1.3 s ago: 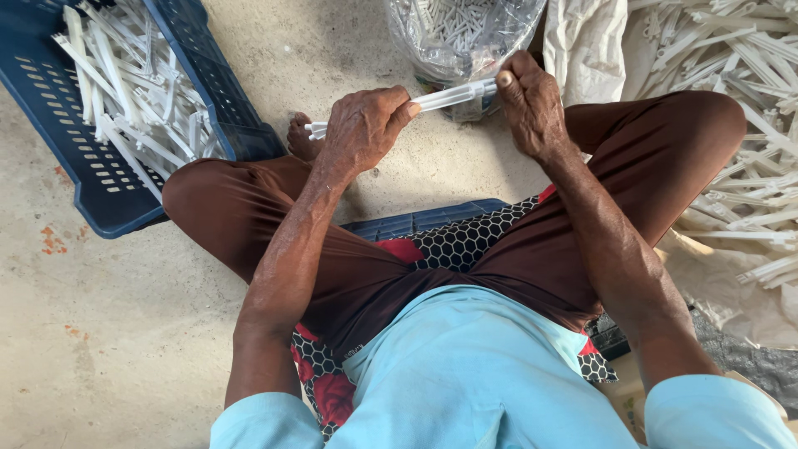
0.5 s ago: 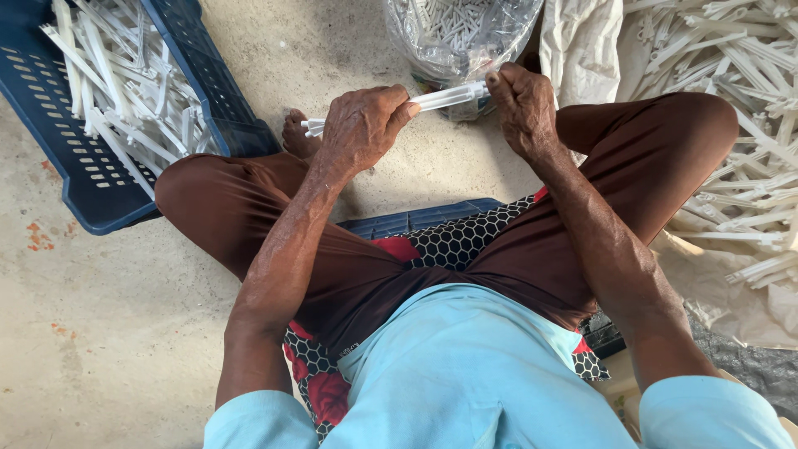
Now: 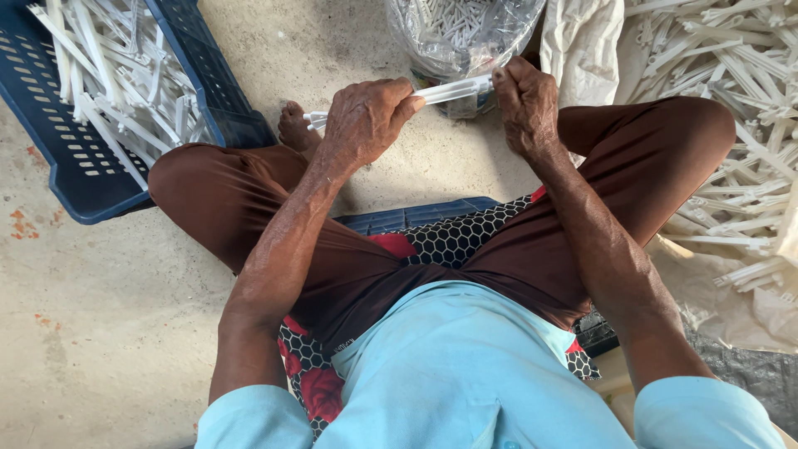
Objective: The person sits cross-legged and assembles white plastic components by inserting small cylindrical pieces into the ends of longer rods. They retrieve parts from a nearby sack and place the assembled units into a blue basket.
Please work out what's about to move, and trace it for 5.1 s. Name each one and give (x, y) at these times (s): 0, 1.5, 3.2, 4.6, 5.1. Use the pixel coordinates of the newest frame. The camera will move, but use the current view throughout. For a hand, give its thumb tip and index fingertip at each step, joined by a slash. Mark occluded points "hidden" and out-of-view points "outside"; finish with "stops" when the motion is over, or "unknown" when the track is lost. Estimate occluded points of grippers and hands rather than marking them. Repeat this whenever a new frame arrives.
bunch of white plastic rods: hidden hidden hidden (456, 16) (394, 54)
left hand: (422, 103)/(401, 110) outside (305, 19)/(292, 3) (441, 63)/outside (420, 86)/(424, 65)
right hand: (497, 67)/(501, 96) (513, 101)/(514, 99) unknown

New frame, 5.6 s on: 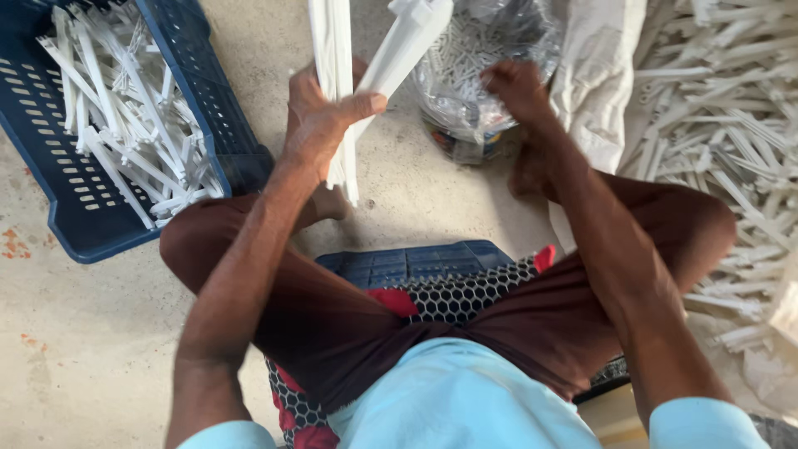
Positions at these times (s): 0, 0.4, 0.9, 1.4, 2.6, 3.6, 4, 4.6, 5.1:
bunch of white plastic rods: (349, 75) (330, 68) (341, 66) (343, 74) (421, 80) (439, 118) (409, 92) (421, 94) (423, 96)
handful of small white plastic pins: hidden hidden (466, 60) (497, 48) (592, 103) (549, 158) (553, 147) (571, 150) (591, 142)
left hand: (383, 101)/(365, 76) (364, 93)/(356, 87) (370, 88)/(361, 82) (377, 96)/(365, 86) (439, 131)/(431, 99) (450, 156)/(443, 124) (434, 127)/(416, 101) (440, 136)/(423, 107) (439, 141)/(425, 121)
right hand: (480, 86)/(475, 84) (458, 87)/(460, 70) (462, 66)/(458, 53) (516, 38)/(497, 39) (618, 79)/(596, 84) (556, 120)/(534, 116) (560, 128)/(554, 113) (587, 118)/(569, 122) (614, 110)/(590, 115)

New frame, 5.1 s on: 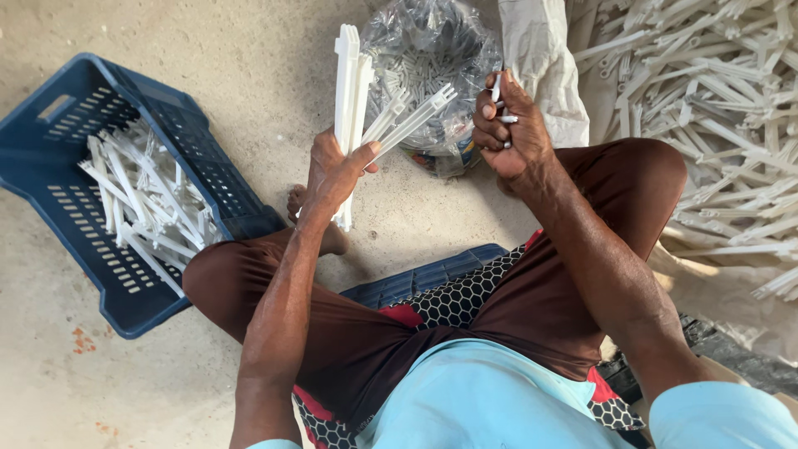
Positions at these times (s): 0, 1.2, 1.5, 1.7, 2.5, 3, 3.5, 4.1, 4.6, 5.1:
right hand: (507, 73)/(492, 84) (464, 100)/(473, 98) (462, 109)/(471, 107) (459, 114)/(468, 110) (509, 70)/(496, 97) (531, 70)/(513, 107) (460, 111)/(464, 105) (456, 112)/(465, 116) (465, 104)/(469, 122) (464, 104)/(468, 127)

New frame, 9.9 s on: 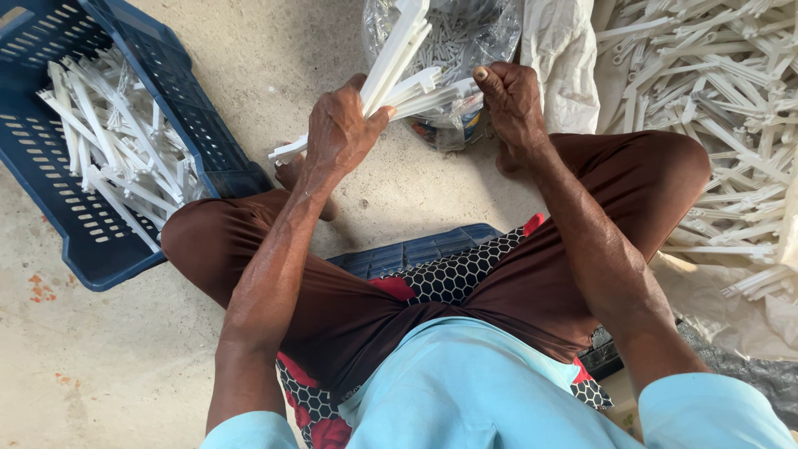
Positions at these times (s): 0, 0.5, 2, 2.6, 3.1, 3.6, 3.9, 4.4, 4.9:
bunch of white plastic rods: (385, 82) (387, 84) (33, 223) (188, 55) (340, 64) (350, 71) (360, 74) (366, 82) (370, 83)
handful of small white plastic pins: hidden hidden (499, 105) (468, 61) (480, 76) (481, 75) (461, 79) (445, 91) (443, 92)
left hand: (391, 109)/(377, 90) (393, 110)/(379, 88) (22, 114)/(3, 126) (234, 74)/(226, 54) (367, 96)/(364, 88) (376, 105)/(374, 100) (383, 112)/(381, 107) (385, 115)/(381, 109) (389, 119)/(386, 113)
right hand: (478, 72)/(483, 98) (481, 69)/(490, 95) (478, 77)/(478, 75) (470, 64)/(474, 56) (490, 66)/(499, 71) (487, 64)/(485, 61) (473, 73)/(474, 73) (453, 92)/(455, 82) (448, 85)/(459, 99)

